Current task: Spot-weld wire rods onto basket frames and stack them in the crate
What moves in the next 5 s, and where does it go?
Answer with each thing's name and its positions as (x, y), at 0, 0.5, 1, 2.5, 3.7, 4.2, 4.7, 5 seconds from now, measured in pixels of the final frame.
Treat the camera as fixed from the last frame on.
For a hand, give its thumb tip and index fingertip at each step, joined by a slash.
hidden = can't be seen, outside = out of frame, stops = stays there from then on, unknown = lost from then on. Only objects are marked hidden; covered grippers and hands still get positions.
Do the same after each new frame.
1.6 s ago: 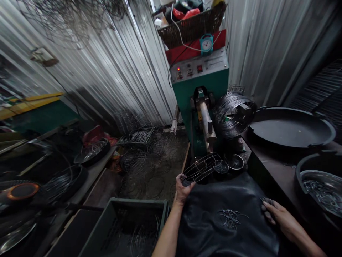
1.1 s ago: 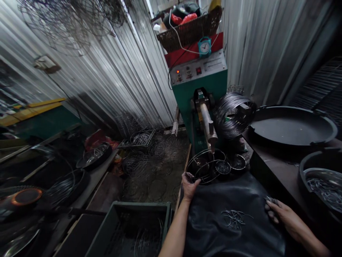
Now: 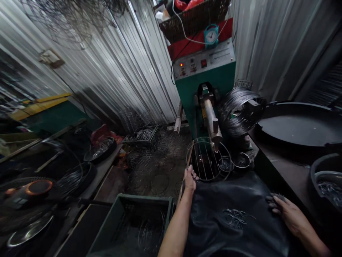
round wire basket frame: (208, 159) (208, 155) (211, 152) (207, 147) (207, 149) (212, 147) (209, 146) (208, 146)
left hand: (191, 164)/(191, 169) (191, 154)/(190, 162) (195, 151)/(192, 159) (193, 145)/(192, 151) (192, 149)/(191, 156) (198, 147)/(196, 155) (195, 146)/(193, 153) (195, 146)/(193, 153)
right hand: (271, 196)/(271, 195) (261, 190)/(261, 190) (230, 164)/(229, 164) (218, 154)/(218, 157) (254, 186)/(255, 186) (233, 163)/(231, 162) (219, 159)/(218, 159) (218, 157)/(217, 157)

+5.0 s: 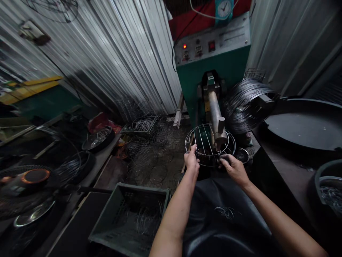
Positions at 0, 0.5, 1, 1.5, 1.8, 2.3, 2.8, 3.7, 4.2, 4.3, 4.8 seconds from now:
left hand: (196, 144)/(194, 151) (194, 144)/(194, 152) (193, 144)/(189, 146) (192, 149)/(186, 152) (194, 149)/(188, 152) (195, 148)/(189, 150) (197, 145)/(191, 150) stops
right hand: (220, 158)/(219, 158) (226, 158)/(225, 157) (249, 185)/(245, 182) (228, 167)/(231, 168) (228, 161)/(226, 160) (220, 161)/(219, 161) (221, 156)/(220, 158) (246, 179)/(241, 175) (221, 159)/(227, 154) (220, 157)/(225, 156) (221, 157)/(226, 157)

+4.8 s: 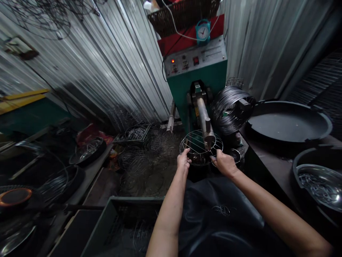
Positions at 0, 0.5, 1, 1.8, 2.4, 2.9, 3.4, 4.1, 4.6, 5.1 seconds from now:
right hand: (212, 156)/(217, 156) (217, 163)/(221, 156) (239, 185)/(236, 184) (231, 175)/(231, 175) (234, 179)/(237, 180) (210, 159)/(208, 159) (210, 157)/(209, 157) (212, 159)/(211, 159) (211, 157)/(210, 157) (211, 155)/(209, 155)

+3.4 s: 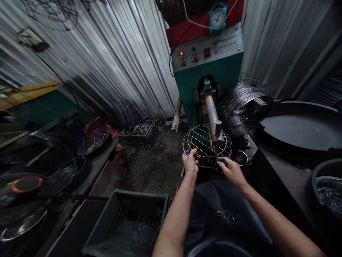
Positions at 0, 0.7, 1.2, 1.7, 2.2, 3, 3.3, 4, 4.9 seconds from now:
left hand: (196, 147)/(190, 151) (198, 149)/(191, 152) (197, 148)/(191, 151) (197, 147)/(192, 152) (193, 143)/(191, 148) (195, 148)/(189, 153) (196, 151)/(190, 155) (198, 150)/(191, 155) (198, 152)/(194, 158)
right hand: (217, 161)/(215, 160) (219, 163)/(217, 162) (218, 161)/(217, 160) (218, 159)/(216, 158) (242, 186)/(238, 184) (237, 178)/(231, 175) (214, 163)/(210, 162) (217, 159)/(214, 159) (242, 190)/(238, 181)

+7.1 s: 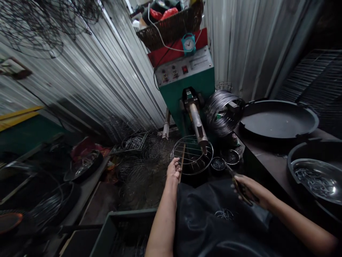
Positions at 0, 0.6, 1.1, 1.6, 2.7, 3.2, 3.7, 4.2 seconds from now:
metal pliers: (237, 182) (227, 169) (224, 165) (223, 162) (222, 162) (220, 159) (222, 157) (230, 162)
right hand: (234, 177)/(232, 181) (228, 176)/(228, 175) (230, 168)/(229, 169) (232, 165)/(231, 166) (230, 167)/(229, 167) (230, 162)/(229, 163) (231, 161)/(229, 161) (241, 172)/(240, 170)

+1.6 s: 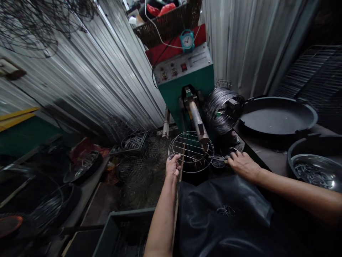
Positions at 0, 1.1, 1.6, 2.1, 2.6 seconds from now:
metal pliers: (223, 159) (223, 160) (221, 157) (223, 155) (230, 159)
right hand: (233, 162)/(232, 163) (231, 164)/(230, 165) (231, 160)/(230, 160) (232, 158)/(230, 158) (242, 169)/(241, 167)

